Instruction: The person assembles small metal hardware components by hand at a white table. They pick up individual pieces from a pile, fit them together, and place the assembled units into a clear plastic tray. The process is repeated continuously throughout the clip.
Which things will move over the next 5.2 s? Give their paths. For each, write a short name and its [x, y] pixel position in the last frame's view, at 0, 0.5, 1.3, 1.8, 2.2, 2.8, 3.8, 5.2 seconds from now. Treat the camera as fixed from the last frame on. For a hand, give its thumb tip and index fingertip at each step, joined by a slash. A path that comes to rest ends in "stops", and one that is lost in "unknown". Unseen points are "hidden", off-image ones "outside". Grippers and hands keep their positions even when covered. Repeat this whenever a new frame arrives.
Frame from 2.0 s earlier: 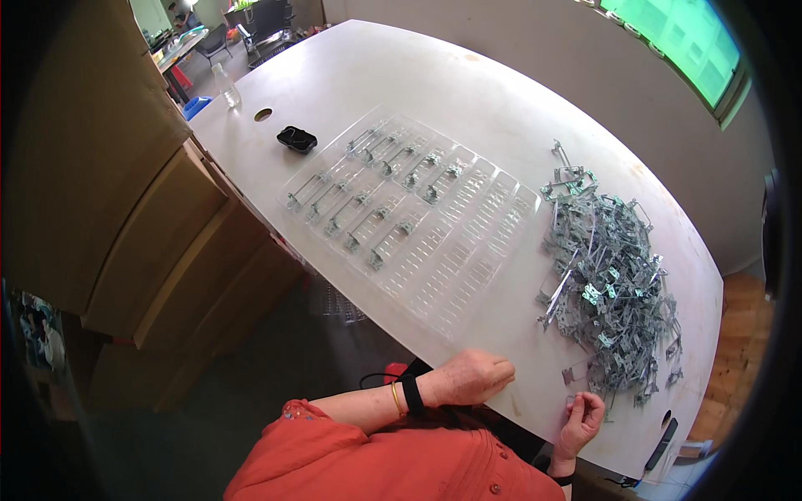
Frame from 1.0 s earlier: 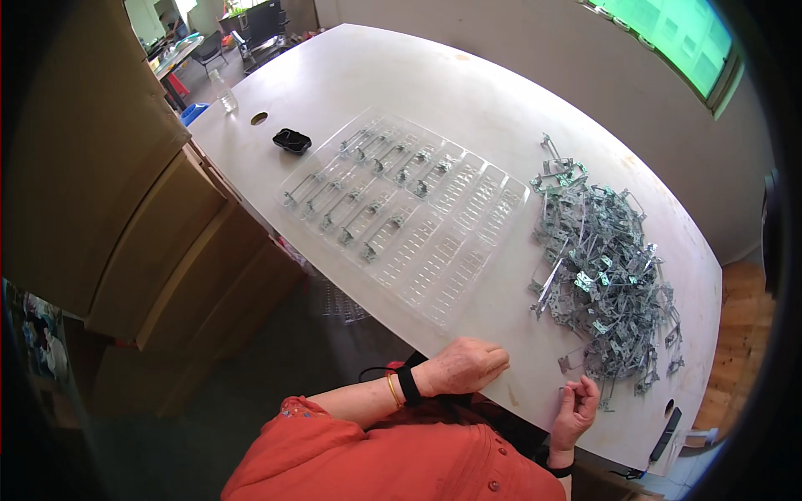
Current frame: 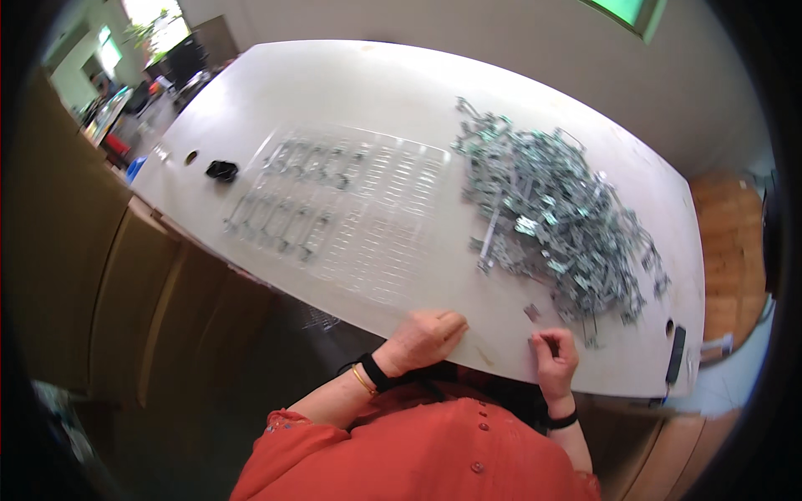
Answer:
metal wire bracket with end plates: [491, 234] [491, 234] [492, 233] [494, 239] [496, 268] [498, 321] [509, 329] [510, 330]
left hand: [464, 329]/[461, 327] [455, 313]/[452, 314] [469, 245]/[463, 246] [471, 244]/[467, 247] [472, 257]/[469, 260] [468, 320]/[463, 292] [476, 334]/[484, 309] [479, 335]/[488, 310]

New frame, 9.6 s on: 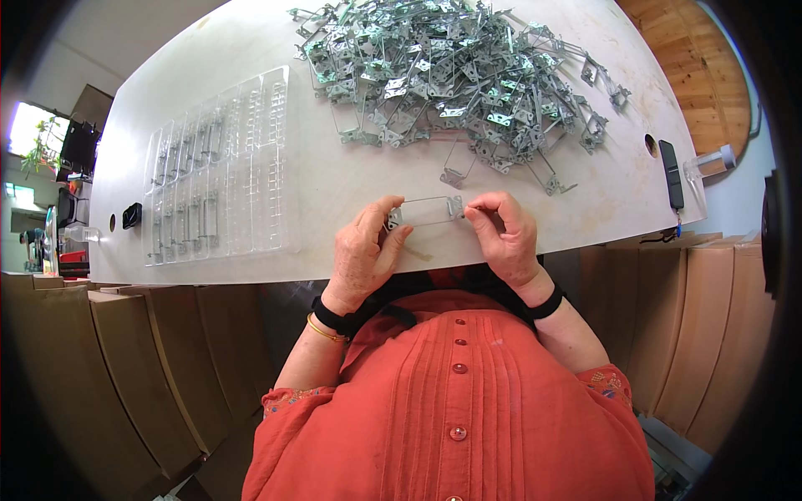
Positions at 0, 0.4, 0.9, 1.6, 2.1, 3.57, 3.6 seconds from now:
metal wire bracket with end plates: [425, 210] [424, 211] [424, 206] [415, 221] [420, 212] [442, 226] [442, 226]
left hand: [405, 226]/[399, 199] [402, 225]/[398, 196] [399, 212]/[390, 185] [403, 199]/[404, 179] [424, 218]/[413, 198] [433, 242]/[436, 208] [433, 243]/[436, 209]

